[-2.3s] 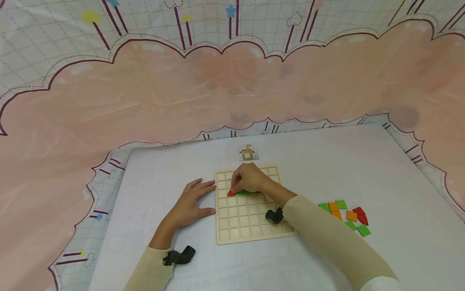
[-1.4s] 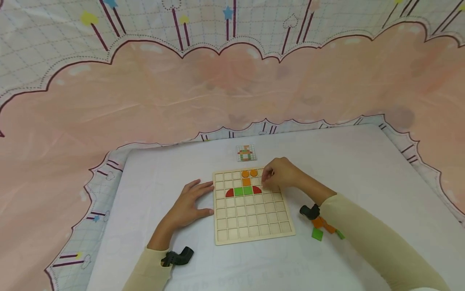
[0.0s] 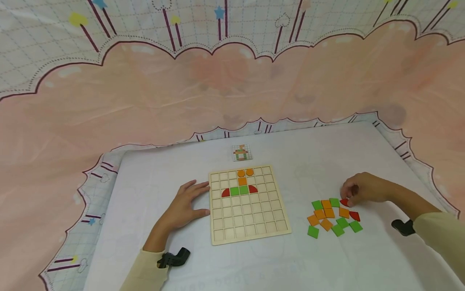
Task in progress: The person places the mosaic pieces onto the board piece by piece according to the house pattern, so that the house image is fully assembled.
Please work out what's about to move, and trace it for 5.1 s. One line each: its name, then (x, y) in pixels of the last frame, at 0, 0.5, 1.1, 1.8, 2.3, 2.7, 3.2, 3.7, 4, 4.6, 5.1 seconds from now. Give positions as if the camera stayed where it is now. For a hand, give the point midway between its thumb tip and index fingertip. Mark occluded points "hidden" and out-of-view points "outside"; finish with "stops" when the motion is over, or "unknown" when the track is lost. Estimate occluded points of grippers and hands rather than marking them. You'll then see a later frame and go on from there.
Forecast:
red quarter-circle tile: (345, 203) (330, 190) (282, 185) (266, 194) stops
right hand: (339, 202) (324, 191) (276, 187) (260, 193) (257, 195) (257, 196) (259, 197) (275, 197) (299, 201) (320, 205) (315, 202)

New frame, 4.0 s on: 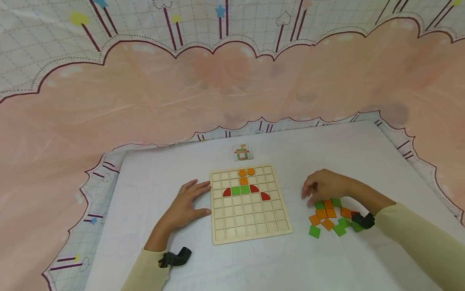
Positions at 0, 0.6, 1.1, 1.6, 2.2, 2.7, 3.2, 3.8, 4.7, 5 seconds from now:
orange square tile: (328, 205) (328, 205) (325, 202) (296, 199) (274, 197) (258, 197) stops
orange square tile: (315, 220) (315, 220) (315, 220) (315, 220) (315, 220) (315, 220) (315, 220) (315, 220) (314, 219) (306, 207)
right hand: (300, 201) (322, 205) (317, 201) (290, 196) (267, 194) (252, 193) (248, 195) (256, 192) (304, 214) (300, 204)

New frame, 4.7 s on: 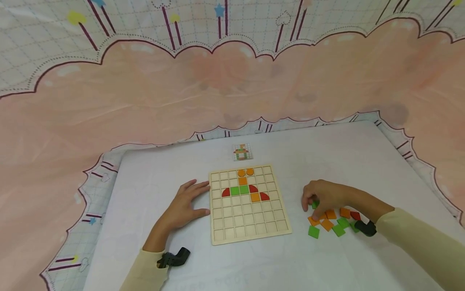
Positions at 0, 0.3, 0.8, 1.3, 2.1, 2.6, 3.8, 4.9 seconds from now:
orange square tile: (313, 220) (305, 207) (304, 205) (285, 200) (252, 199) (245, 199) stops
orange square tile: (321, 216) (321, 216) (321, 216) (321, 216) (321, 216) (321, 216) (321, 216) (302, 202)
right hand: (303, 215) (299, 205) (298, 204) (280, 196) (246, 195) (240, 196) (282, 197) (296, 201)

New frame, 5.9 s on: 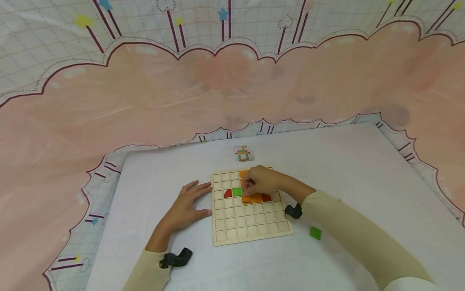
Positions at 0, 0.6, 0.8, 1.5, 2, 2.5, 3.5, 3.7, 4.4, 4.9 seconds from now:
orange square tile: (247, 199) (239, 204) stops
orange square tile: (332, 215) (332, 215) (332, 215) (332, 215) (332, 215) (332, 215) (320, 198) (319, 197) (300, 195) (273, 191)
right hand: (240, 194) (232, 201) (232, 200) (235, 201) (264, 195) (312, 203) (315, 198) (315, 197) (297, 193) (269, 189)

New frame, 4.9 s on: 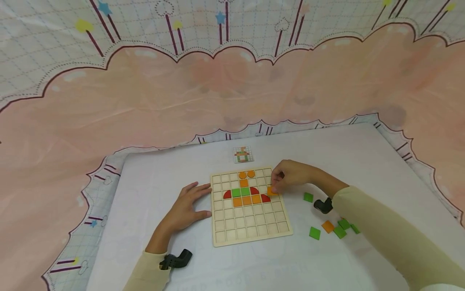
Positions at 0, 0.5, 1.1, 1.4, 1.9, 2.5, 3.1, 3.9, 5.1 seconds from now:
orange square tile: (272, 192) (243, 195) (228, 203) stops
red quarter-circle tile: (356, 217) (356, 217) (356, 217) (356, 217) (356, 217) (356, 217) (356, 217) (346, 207) (323, 190)
right hand: (268, 190) (240, 193) (225, 201) (225, 201) (235, 201) (275, 195) (321, 200) (342, 203) (318, 189)

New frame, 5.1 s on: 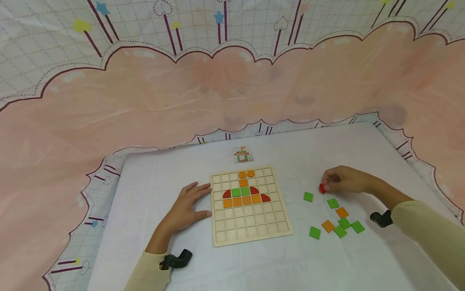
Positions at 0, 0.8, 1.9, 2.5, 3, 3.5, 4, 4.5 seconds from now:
red quarter-circle tile: (323, 189) (273, 186) (224, 196) (219, 203) stops
right hand: (318, 189) (268, 186) (219, 194) (214, 200) (214, 203) (215, 204) (219, 203) (243, 192)

